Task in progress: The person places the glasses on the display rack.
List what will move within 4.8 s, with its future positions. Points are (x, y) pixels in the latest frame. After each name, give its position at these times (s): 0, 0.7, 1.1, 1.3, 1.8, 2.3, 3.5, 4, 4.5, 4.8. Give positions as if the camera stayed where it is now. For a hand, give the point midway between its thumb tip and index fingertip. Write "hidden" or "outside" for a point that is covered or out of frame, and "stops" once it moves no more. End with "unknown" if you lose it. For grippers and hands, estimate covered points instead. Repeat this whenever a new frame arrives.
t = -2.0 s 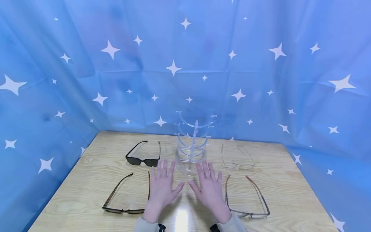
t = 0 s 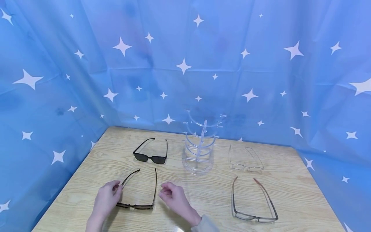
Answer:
brown tortoiseshell sunglasses: (132, 206) (132, 206) (132, 208) (133, 209) (141, 209) (149, 208) (180, 205) (188, 198) (193, 186) (194, 180)
left hand: (124, 184) (124, 189) (124, 191) (125, 192) (130, 192) (139, 191) (168, 187) (176, 180) (182, 171) (183, 166)
right hand: (164, 191) (158, 197) (158, 198) (159, 198) (166, 198) (174, 197) (205, 194) (214, 188) (217, 178) (217, 172)

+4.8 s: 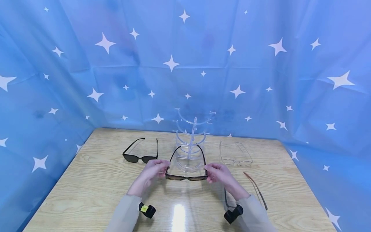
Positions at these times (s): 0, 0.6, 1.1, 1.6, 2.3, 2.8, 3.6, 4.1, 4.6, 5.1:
brown tortoiseshell sunglasses: (186, 178) (187, 165) (187, 158) (189, 155) stops
left hand: (175, 165) (176, 154) (177, 148) (177, 146) (178, 144) (179, 145) (179, 145) (177, 144) (174, 144) (170, 147)
right hand: (208, 169) (209, 158) (209, 152) (210, 149) (210, 147) (211, 148) (210, 149) (211, 151) (214, 150) (209, 152)

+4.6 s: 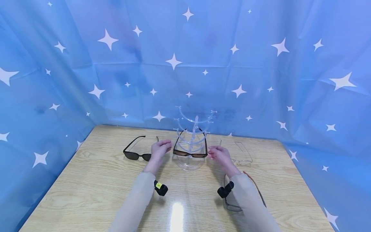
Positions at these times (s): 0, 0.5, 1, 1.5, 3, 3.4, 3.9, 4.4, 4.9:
left hand: (175, 143) (171, 145) (165, 147) (155, 149) (127, 153) (125, 151) (128, 150) (128, 151) (125, 153)
right hand: (214, 149) (210, 150) (201, 154) (192, 154) (167, 155) (164, 156) (161, 155) stops

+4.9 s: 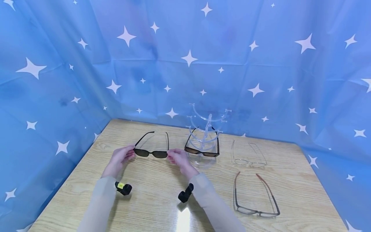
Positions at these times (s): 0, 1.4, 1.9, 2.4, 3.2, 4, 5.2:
black sunglasses: (150, 153) (158, 164) (166, 169) (175, 174) (190, 176) (199, 166) (203, 144)
left hand: (138, 148) (142, 158) (150, 163) (160, 166) (174, 167) (183, 157) (190, 137)
right hand: (171, 153) (182, 165) (190, 171) (200, 177) (217, 181) (225, 169) (228, 144)

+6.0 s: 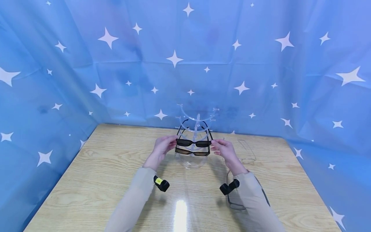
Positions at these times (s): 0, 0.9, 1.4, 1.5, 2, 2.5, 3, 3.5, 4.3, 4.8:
left hand: (182, 137) (179, 139) (180, 144) (181, 146) (187, 153) (200, 163) (214, 176) (225, 185) (232, 193) (233, 194)
right hand: (217, 142) (218, 142) (220, 148) (220, 150) (221, 158) (226, 164) (238, 172) (251, 177) (262, 182) (269, 185)

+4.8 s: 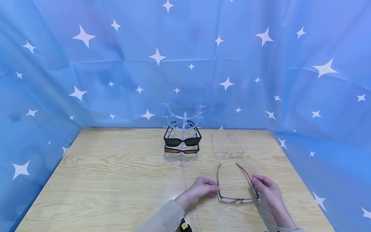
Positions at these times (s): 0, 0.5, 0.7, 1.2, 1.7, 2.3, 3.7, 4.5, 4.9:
gray eyeglasses with orange temple tips: (239, 200) (240, 200) (239, 201) (238, 201) (236, 198) (230, 196) (202, 196) (186, 190) (185, 183)
left hand: (223, 188) (225, 190) (225, 191) (223, 190) (221, 186) (215, 182) (186, 183) (170, 177) (168, 170)
right hand: (256, 177) (258, 183) (258, 185) (256, 185) (257, 184) (251, 182) (226, 177) (211, 171) (209, 164)

